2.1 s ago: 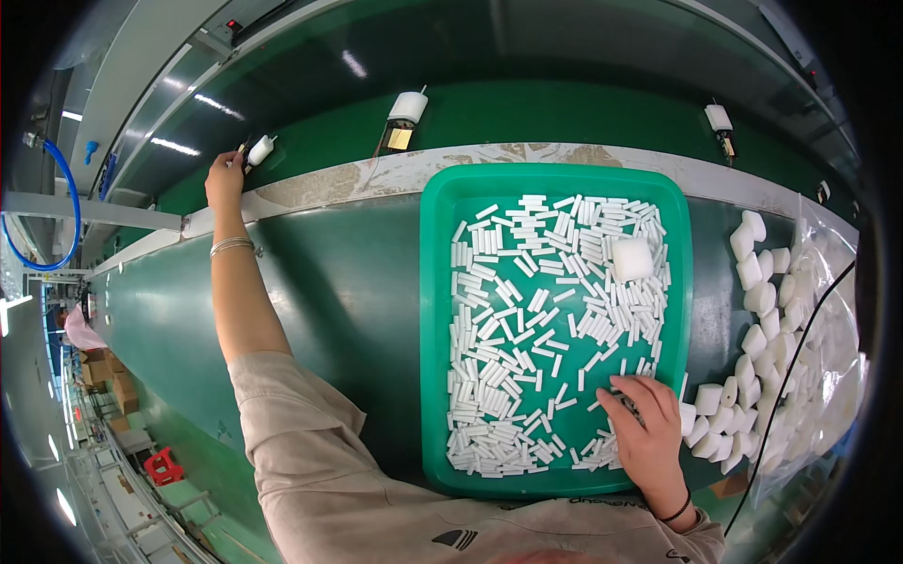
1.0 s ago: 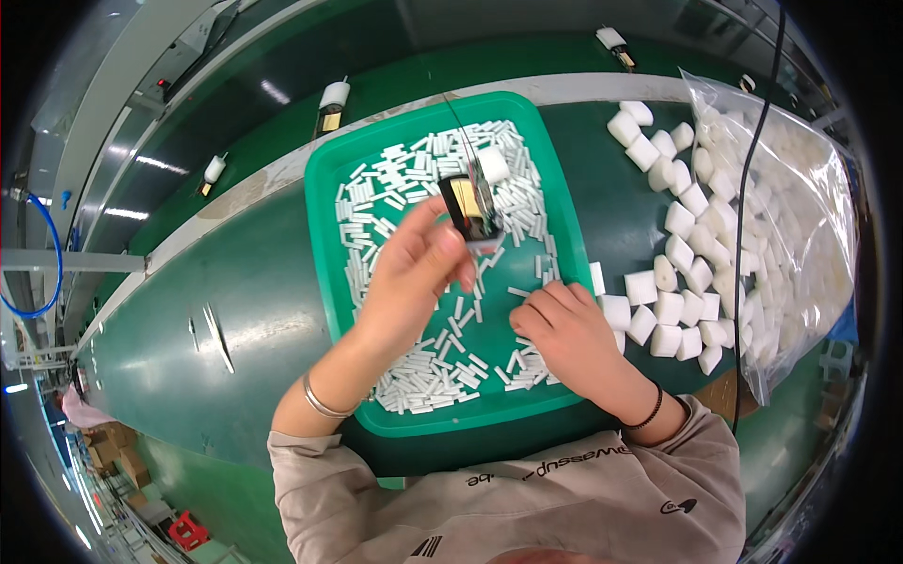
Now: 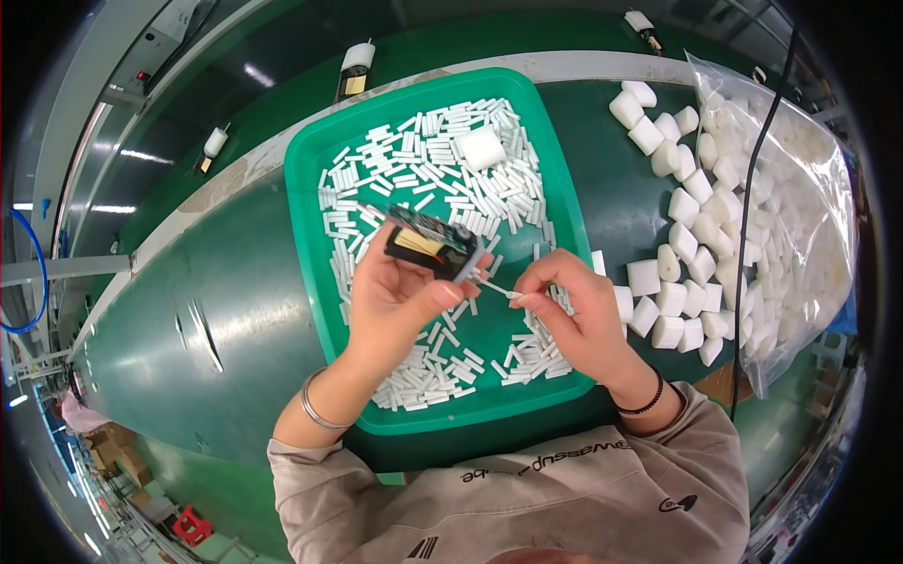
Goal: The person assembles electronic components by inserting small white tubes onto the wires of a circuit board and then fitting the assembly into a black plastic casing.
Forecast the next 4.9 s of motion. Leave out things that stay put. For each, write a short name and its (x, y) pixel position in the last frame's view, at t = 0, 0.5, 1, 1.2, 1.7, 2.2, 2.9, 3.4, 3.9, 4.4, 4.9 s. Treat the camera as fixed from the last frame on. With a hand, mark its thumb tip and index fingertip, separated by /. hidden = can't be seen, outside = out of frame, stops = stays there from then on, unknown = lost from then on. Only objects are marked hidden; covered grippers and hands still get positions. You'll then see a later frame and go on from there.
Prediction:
circuit board assembly with black casing: (432, 244) (462, 304) (484, 310) (485, 312) (468, 310) (457, 295) (437, 291) (434, 315) (457, 307) (467, 317) (467, 323)
white foam block: hidden hidden hidden hidden hidden (646, 241) (598, 229) (530, 298) (535, 292) (546, 304) (557, 300)
small white tube: (515, 296) (533, 299) (512, 310) (519, 307) (540, 303) (528, 272) (532, 266) (544, 301) (548, 292) (559, 303) (567, 299)
left hand: (455, 288)/(438, 227) (499, 326)/(494, 282) (505, 337)/(508, 292) (504, 336)/(510, 288) (500, 330)/(494, 270) (487, 306)/(474, 257) (484, 302)/(472, 255) (490, 333)/(476, 280) (500, 326)/(487, 280) (502, 331)/(497, 287) (509, 340)/(503, 290)
right hand: (529, 295)/(532, 290) (537, 286)/(539, 271) (553, 273)/(555, 247) (562, 272)/(565, 241) (639, 270)/(648, 226) (665, 260)/(663, 228) (606, 255)/(607, 229) (525, 314)/(521, 286) (517, 325)/(513, 292) (507, 342)/(500, 304) (499, 360)/(488, 319)

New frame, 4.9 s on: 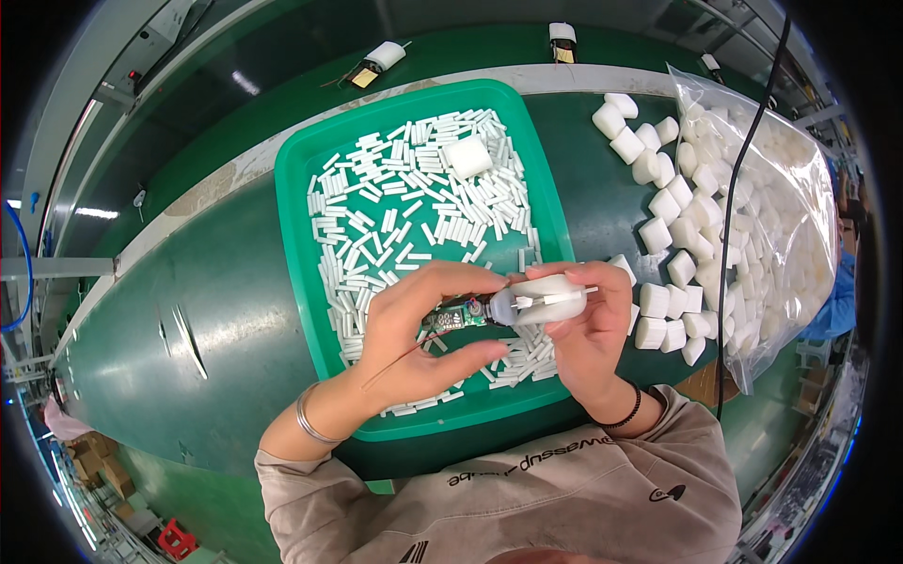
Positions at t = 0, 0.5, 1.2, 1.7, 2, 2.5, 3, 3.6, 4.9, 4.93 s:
circuit board assembly with black casing: (467, 313) (455, 302) (469, 322) (456, 313) (244, 131) (143, 193) (152, 186) (188, 161) stops
circuit board assembly with black casing: (140, 200) (140, 200) (140, 200) (140, 200) (140, 200) (140, 200) (206, 80) (369, 226) (450, 299) (452, 306)
white foam block: (546, 299) (527, 296) (537, 319) (531, 311) (266, 107) (146, 185) (155, 175) (189, 141) stops
left hand: (499, 339)/(494, 289) (488, 326)/(476, 282) (495, 346)/(492, 300) (491, 328)/(501, 281) (245, 138)/(239, 127) (136, 184)/(115, 203) (189, 140)/(177, 147) (377, 236)/(375, 195) (487, 327)/(467, 275) (494, 334)/(477, 285)
right hand: (487, 363)/(476, 323) (492, 377)/(477, 334) (492, 392)/(467, 343) (494, 418)/(457, 376) (509, 411)/(471, 368) (475, 373)/(468, 282) (482, 333)/(472, 312) (487, 329)/(496, 307) (510, 318)/(520, 290) (512, 316)/(522, 289)

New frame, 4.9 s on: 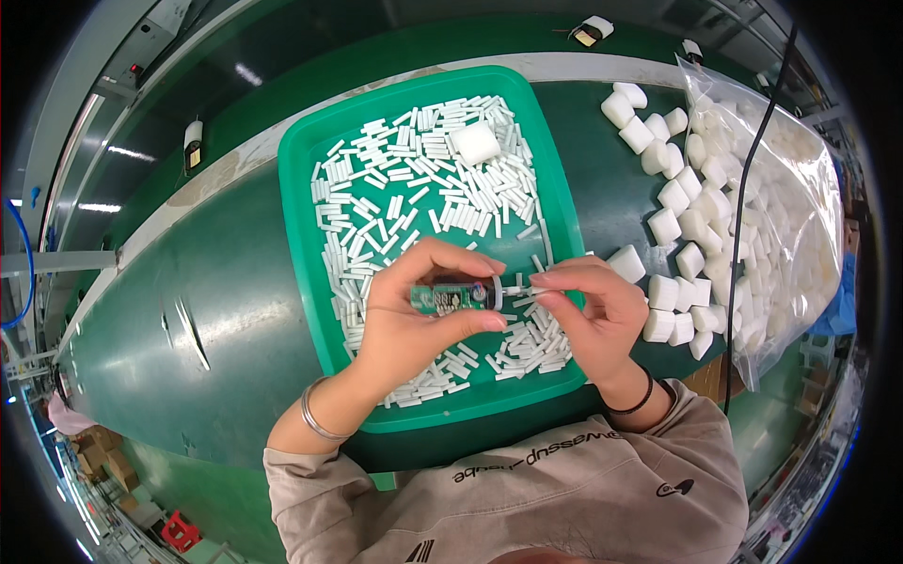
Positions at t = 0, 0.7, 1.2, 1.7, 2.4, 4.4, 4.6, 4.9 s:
circuit board assembly with black casing: (457, 296) (473, 304) (485, 295) (449, 268) (475, 316) (150, 181) stops
circuit board assembly with black casing: hidden hidden hidden hidden hidden (333, 138) (446, 229) (430, 239)
white foam block: (665, 227) (665, 227) (673, 227) (594, 246) (548, 313) (146, 164) stops
small white tube: (535, 290) (518, 306) (513, 283) (496, 257) hidden hidden hidden hidden
small white tube: hidden hidden hidden hidden hidden hidden (482, 335) (507, 298)
left hand: (501, 325)/(484, 274) (507, 329)/(492, 285) (496, 319)/(483, 278) (455, 301)/(428, 242) (503, 350)/(493, 303) (348, 188)/(300, 132) (464, 273)/(422, 186) (458, 292)/(409, 204)
right hand: (519, 307)/(529, 279) (539, 286)/(558, 260) (655, 238)/(672, 214) (540, 286)/(548, 235) (517, 338)/(509, 287) (501, 340)/(501, 324) (499, 332)/(505, 318) (508, 324)/(511, 306)

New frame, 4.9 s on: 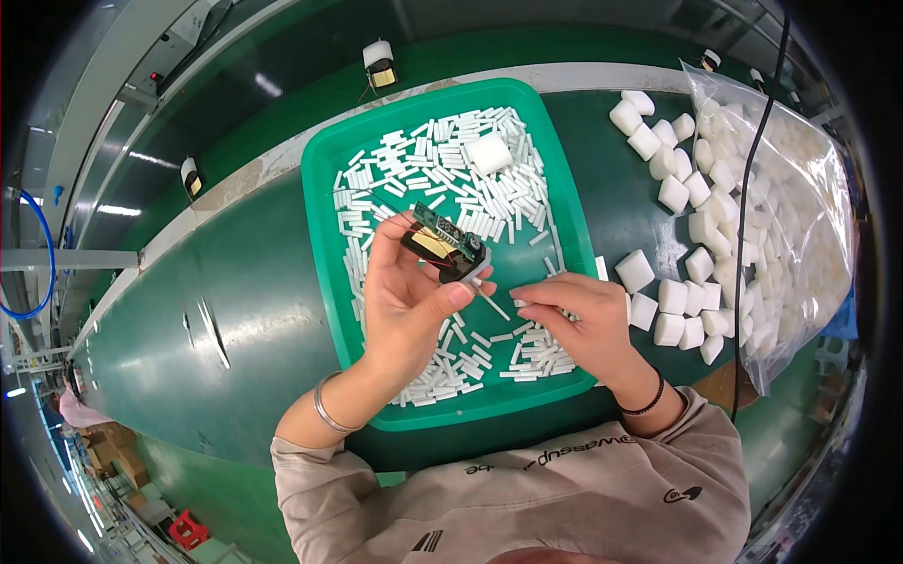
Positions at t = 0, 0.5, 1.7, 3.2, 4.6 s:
circuit board assembly with black casing: (446, 244) (473, 298) (473, 287) (488, 323) (198, 166)
white foam block: (673, 195) (673, 195) (673, 195) (552, 334) (215, 144)
small white tube: (521, 302) (542, 303) (540, 303) hidden hidden
left hand: (472, 292)/(427, 212) (510, 326)/(488, 277) (507, 320)/(489, 279) (516, 354)/(517, 309) (218, 160)/(212, 160)
right hand: (522, 327)/(524, 309) (537, 312)/(540, 285) (620, 266)/(626, 217) (555, 293)/(564, 254) (571, 277)/(580, 224)

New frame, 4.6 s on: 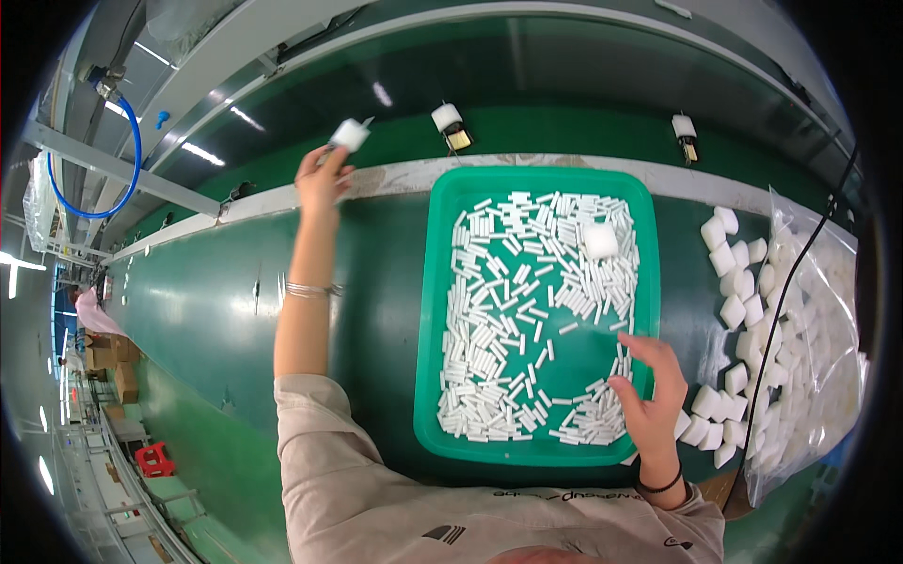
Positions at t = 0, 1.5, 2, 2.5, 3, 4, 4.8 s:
circuit board assembly with black casing: (333, 151) (298, 145) (317, 146) stops
circuit board assembly with black casing: (241, 190) hidden hidden (292, 172) (294, 138) (570, 337) (563, 328)
white foam block: (350, 135) (304, 133) (329, 127) stops
left hand: (344, 149)/(335, 146) (309, 146)/(280, 135) (331, 161)/(308, 141) (293, 178)/(277, 167) (289, 144)/(297, 138) (553, 356)/(563, 309) (550, 353)/(561, 313)
right hand: (640, 362)/(659, 320) (742, 400)/(762, 372) (645, 430)/(685, 383) (678, 390)/(683, 364) (564, 407)/(569, 365) (596, 379)/(601, 364) (593, 383)/(598, 373)

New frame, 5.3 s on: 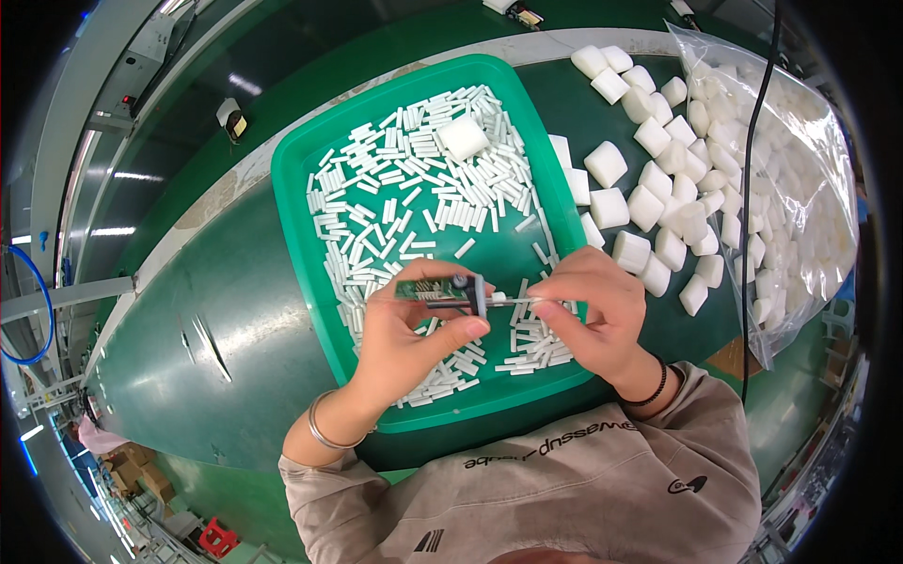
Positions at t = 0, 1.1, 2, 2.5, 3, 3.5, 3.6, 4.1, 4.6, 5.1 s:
circuit board assembly with black casing: (443, 293) (432, 291) (445, 319) (453, 325) (457, 329) (194, 180) (183, 185) stops
circuit board assembly with black casing: hidden hidden (128, 262) (128, 262) (128, 262) (128, 262) (128, 262) (144, 237) (54, 162) (414, 236)
white foam block: (652, 137) (637, 158) (517, 300) (518, 320) (526, 327) (201, 161) (189, 166) stops
small white tube: (536, 299) (508, 276) hidden hidden hidden hidden hidden hidden hidden hidden
left hand: (486, 326)/(471, 277) (474, 315)/(450, 272) (482, 337)/(450, 298) (491, 349)/(476, 306) (491, 340)/(479, 304) (187, 173)/(185, 179) (173, 189)/(160, 205) (161, 233)/(157, 241) (176, 168)/(168, 156) (437, 267)/(400, 193)
right hand: (537, 299)/(543, 285) (625, 169)/(636, 135) (520, 315)/(537, 264) (512, 352)/(553, 314) (512, 346)/(511, 310) (510, 328)/(500, 297) (508, 331)/(498, 298) (517, 381)/(495, 345) (514, 362)/(516, 350) (528, 306)/(527, 280)

